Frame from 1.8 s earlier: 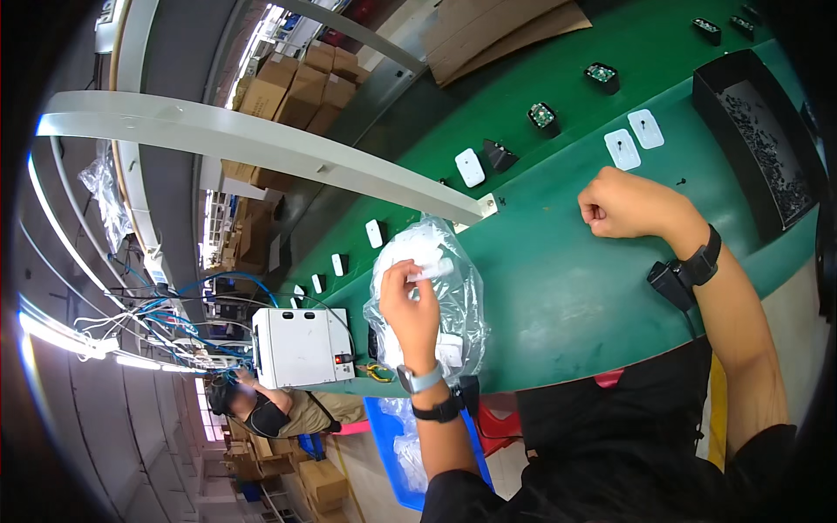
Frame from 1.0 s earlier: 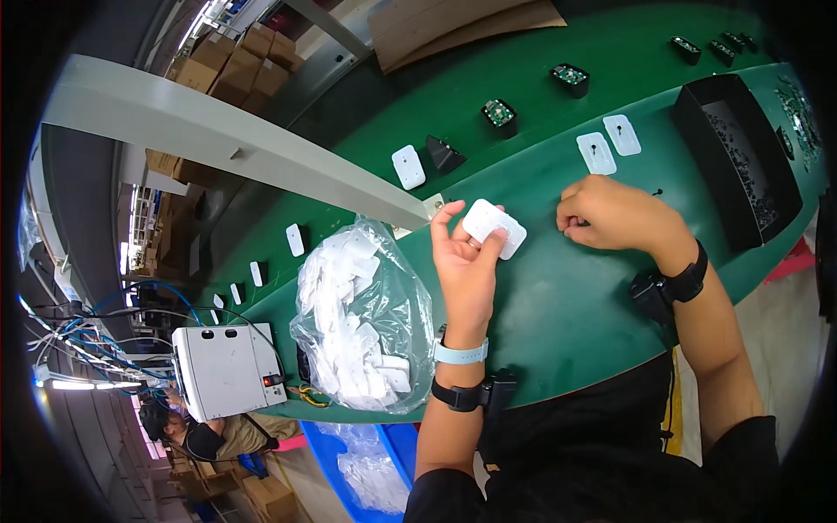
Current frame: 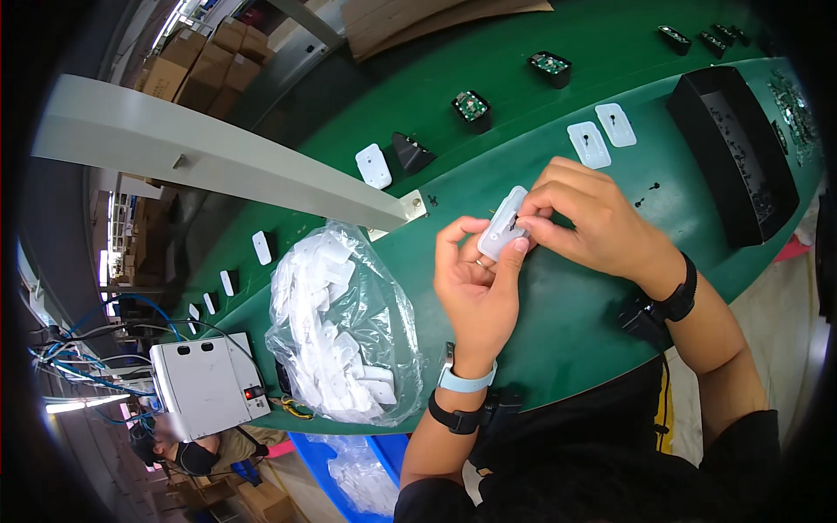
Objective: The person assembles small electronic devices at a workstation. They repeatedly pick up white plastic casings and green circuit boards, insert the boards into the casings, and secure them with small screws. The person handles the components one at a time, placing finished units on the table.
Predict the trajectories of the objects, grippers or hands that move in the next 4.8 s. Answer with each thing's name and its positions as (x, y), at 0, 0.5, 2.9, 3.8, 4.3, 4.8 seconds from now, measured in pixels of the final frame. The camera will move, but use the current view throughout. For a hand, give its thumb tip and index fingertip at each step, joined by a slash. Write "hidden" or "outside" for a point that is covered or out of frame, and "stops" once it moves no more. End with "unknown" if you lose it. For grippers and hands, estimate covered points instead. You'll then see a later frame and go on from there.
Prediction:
white plastic cover: (504, 222) (504, 222) (536, 204) (520, 227) (504, 235) (495, 233)
black casing with circuit board: hidden hidden (314, 217) (441, 289) (463, 260) (473, 240)
small black pin: (514, 221) hidden (540, 194) (520, 217) (505, 237) hidden
left hand: (519, 240)/(485, 218) (522, 242)/(492, 206) (291, 238)/(278, 232) (460, 314)/(409, 265) (487, 280)/(445, 232) (493, 265)/(461, 220)

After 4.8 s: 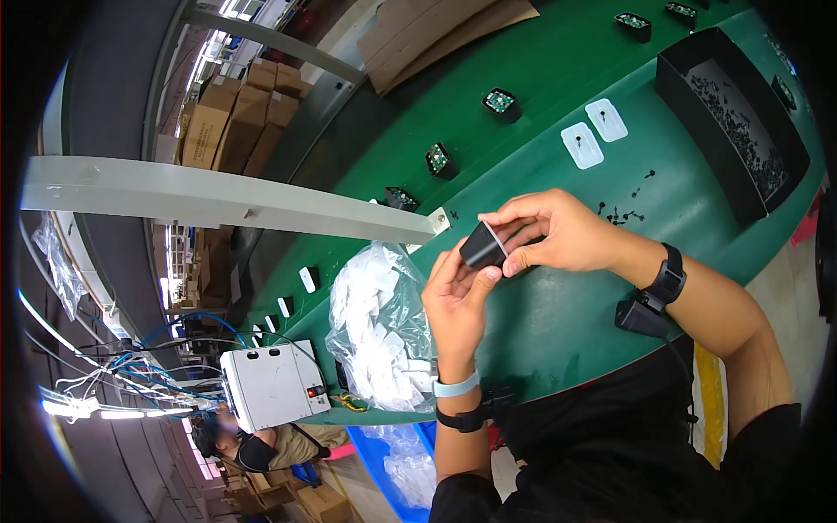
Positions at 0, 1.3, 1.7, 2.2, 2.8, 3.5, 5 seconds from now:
white plastic cover: (494, 239) (339, 249) (315, 270) stops
white plastic cover: hidden hidden hidden hidden (379, 335) (505, 230) (522, 206)
black casing with circuit board: (480, 247) (343, 254) (325, 266) stops
small black pin: hidden hidden hidden hidden hidden (509, 231) (521, 198)
left hand: (497, 266)/(470, 231) (334, 246)/(332, 245) (344, 295)/(343, 288) (410, 340)/(396, 326) (384, 339)/(387, 330) (515, 249)/(489, 220) (348, 228)/(350, 236)
right hand: (507, 266)/(483, 225) (554, 167)/(558, 167) (608, 189)/(607, 189) (607, 189)/(605, 191) (556, 223)/(554, 217) (522, 230)/(521, 221) (536, 222)/(505, 171)

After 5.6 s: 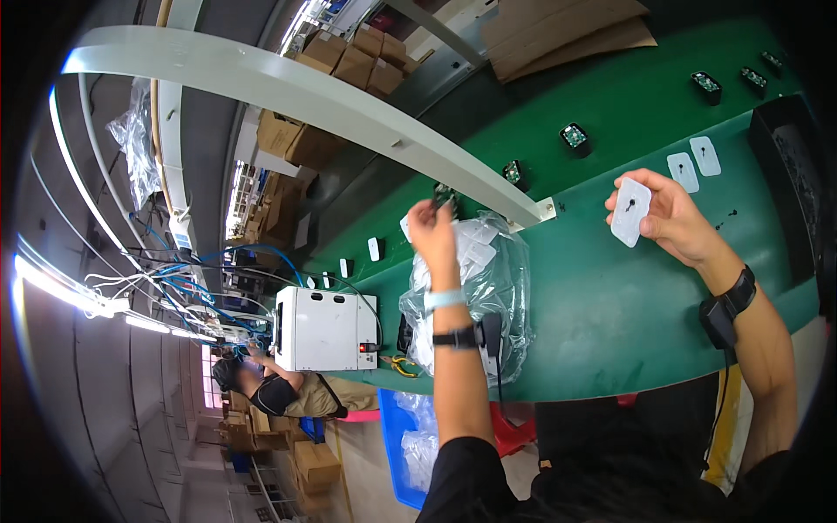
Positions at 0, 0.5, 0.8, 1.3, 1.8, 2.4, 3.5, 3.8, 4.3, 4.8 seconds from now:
white plastic cover: (630, 212) (631, 227) (622, 244) (611, 243) (605, 248) (607, 246) (602, 245) (602, 243) (604, 248) (607, 248)
black casing with circuit board: (445, 199) (558, 292) (581, 279) (586, 253) (596, 251) (594, 241) (593, 232) (593, 231) (596, 237) (599, 239)
small black pin: (630, 204) (627, 215) (615, 238) hidden hidden hidden hidden hidden hidden hidden
left hand: (444, 205)/(433, 203) (570, 303)/(548, 258) (601, 290)/(563, 244) (583, 268)/(558, 237) (598, 269)/(577, 236) (595, 256)/(574, 225) (593, 257)/(576, 229) (593, 255)/(574, 226) (590, 251)/(577, 226) (599, 255)/(590, 228)
right hand: (641, 227)/(616, 182) (636, 240)/(610, 195) (623, 271)/(602, 216) (608, 281)/(595, 223) (608, 284)/(593, 233) (604, 273)/(596, 224) (611, 257)/(599, 220) (612, 252)/(597, 221) (612, 255)/(593, 224) (611, 258)/(600, 229)

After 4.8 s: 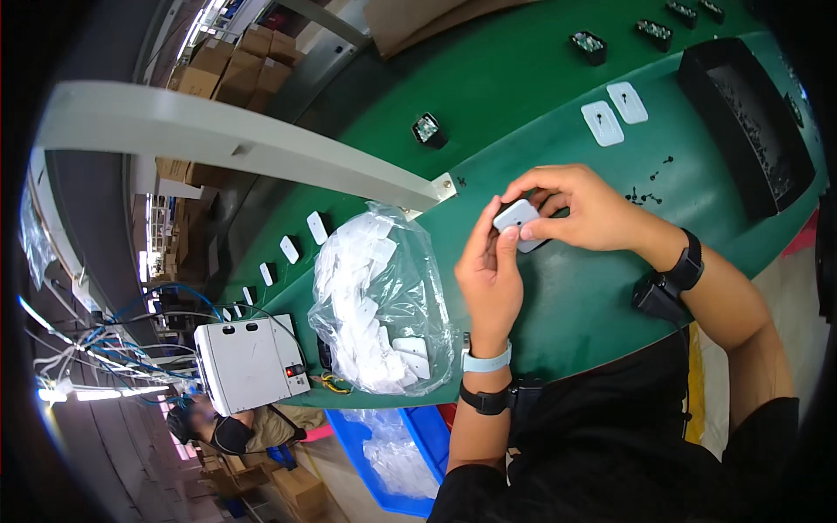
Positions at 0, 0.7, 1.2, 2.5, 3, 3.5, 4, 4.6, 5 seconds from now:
white plastic cover: (519, 224) (468, 114) (441, 134) stops
white plastic cover: hidden hidden (419, 353) (488, 189) (468, 208) (481, 225) (503, 208) (515, 209) (513, 210)
black casing with circuit board: (507, 214) (476, 117) (446, 141) stops
small black pin: hidden hidden hidden hidden hidden hidden (577, 171) (518, 204) (515, 205)
left hand: (512, 229)/(496, 200) (421, 328)/(415, 317) (417, 352)/(412, 334) (475, 187)/(470, 173) (457, 203)/(443, 187) (471, 219)/(490, 183) (493, 205)/(505, 182) (509, 219)/(514, 192) (508, 222)/(512, 196)
right hand: (527, 232)/(508, 201) (496, 98)/(491, 76) (559, 99)/(547, 94) outside (705, 514)/(723, 468) (680, 157)/(675, 152) (590, 179)/(592, 170) (530, 207)/(532, 198) (528, 204)/(523, 188)

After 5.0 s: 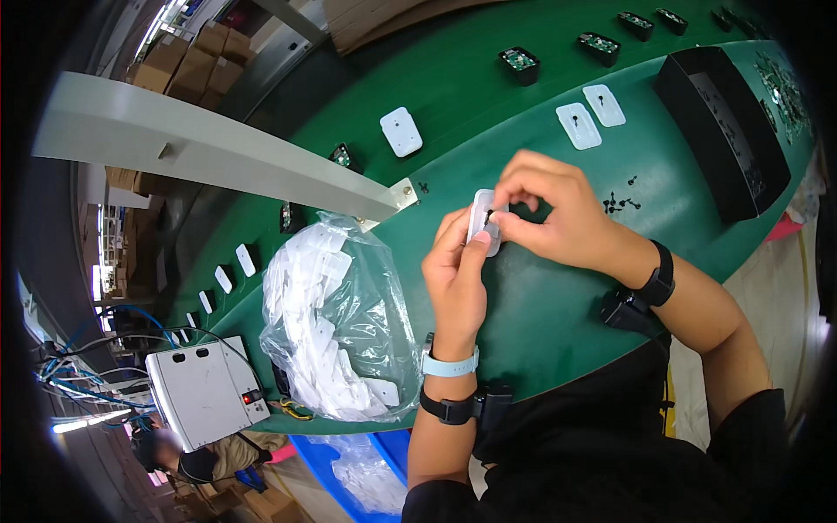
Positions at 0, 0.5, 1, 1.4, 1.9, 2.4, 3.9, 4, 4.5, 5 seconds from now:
white plastic cover: (485, 221) (485, 222) (489, 232) (496, 201) (507, 210) (533, 183) (525, 193) (524, 191) (531, 211) (509, 194)
black casing with circuit board: (289, 217) (289, 217) (289, 217) (283, 220) (327, 277) (501, 260) (527, 275) (525, 276) (491, 269) (483, 222)
small black pin: (489, 216) (489, 220) (488, 225) (497, 192) (508, 200) (533, 173) (524, 184) (524, 182) (528, 201) (507, 184)
left hand: (480, 233)/(483, 205) (483, 226)/(485, 210) (474, 247)/(496, 225) (289, 217)/(269, 228) (348, 283)/(311, 262) (491, 287)/(486, 277) (503, 307)/(513, 289) (504, 305)/(514, 288) (486, 294)/(419, 251) (457, 237)/(442, 200)
right hand: (503, 214)/(499, 197) (499, 228)/(494, 210) (509, 258)/(472, 198) (516, 218)/(474, 166) (535, 224)/(487, 170) (560, 195)/(501, 146) (545, 208)/(494, 159) (545, 205)/(494, 158) (556, 225)/(492, 180) (517, 211)/(486, 162)

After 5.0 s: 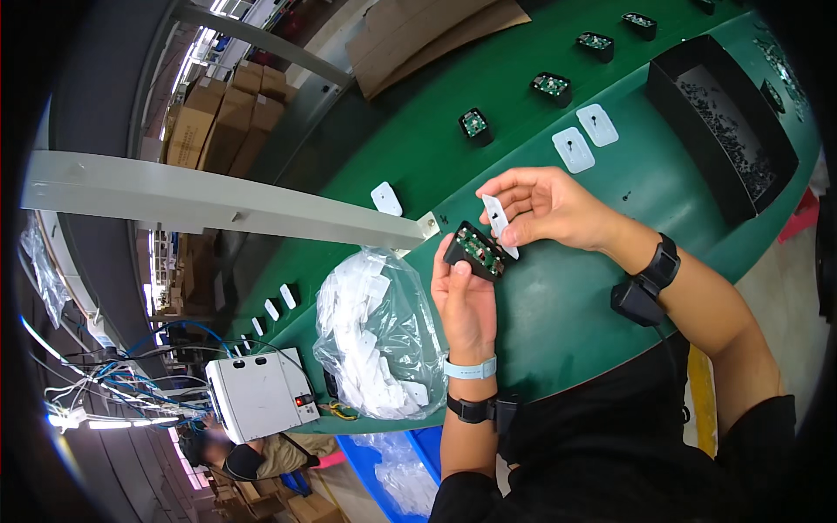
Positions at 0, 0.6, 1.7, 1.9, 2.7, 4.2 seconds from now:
white plastic cover: (500, 225) (497, 245) (492, 241) (497, 242) (312, 268) (302, 282)
black casing with circuit board: (476, 251) (479, 248) (478, 229) (486, 243) (316, 273) (309, 278)
left hand: (462, 262)/(453, 231) (482, 258)/(462, 232) (496, 251)/(474, 224) (498, 251)/(493, 228) (309, 264)/(313, 272) (355, 334)/(351, 321)
right hand: (504, 240)/(481, 199) (503, 263)/(481, 223) (497, 241)/(497, 220) (499, 234)/(495, 223) (513, 246)/(508, 247) (629, 191)/(626, 191)

